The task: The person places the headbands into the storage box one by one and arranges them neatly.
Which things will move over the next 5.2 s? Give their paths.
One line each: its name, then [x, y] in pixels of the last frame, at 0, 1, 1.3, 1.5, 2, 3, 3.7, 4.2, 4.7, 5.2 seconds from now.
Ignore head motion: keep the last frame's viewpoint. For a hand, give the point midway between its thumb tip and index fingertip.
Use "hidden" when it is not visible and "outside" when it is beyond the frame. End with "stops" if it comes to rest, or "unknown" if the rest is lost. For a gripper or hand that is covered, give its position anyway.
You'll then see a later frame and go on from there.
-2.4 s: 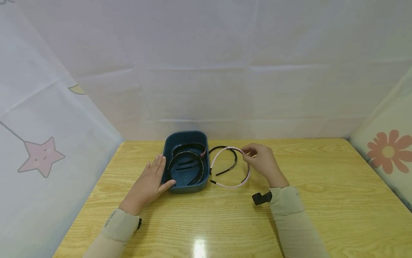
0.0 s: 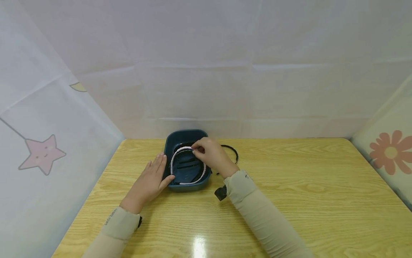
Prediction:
black toothed headband: [231, 148] [231, 148] [231, 148] [231, 148] [231, 148] [231, 148] [232, 141] [233, 128] [232, 116] [217, 110]

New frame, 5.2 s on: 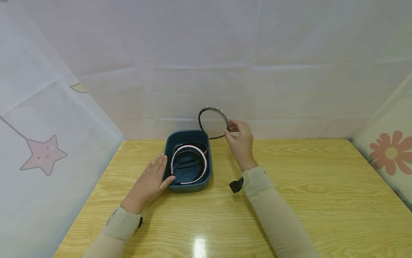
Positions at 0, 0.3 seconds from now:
black toothed headband: [218, 110] [203, 121]
right hand: [221, 126] [211, 130]

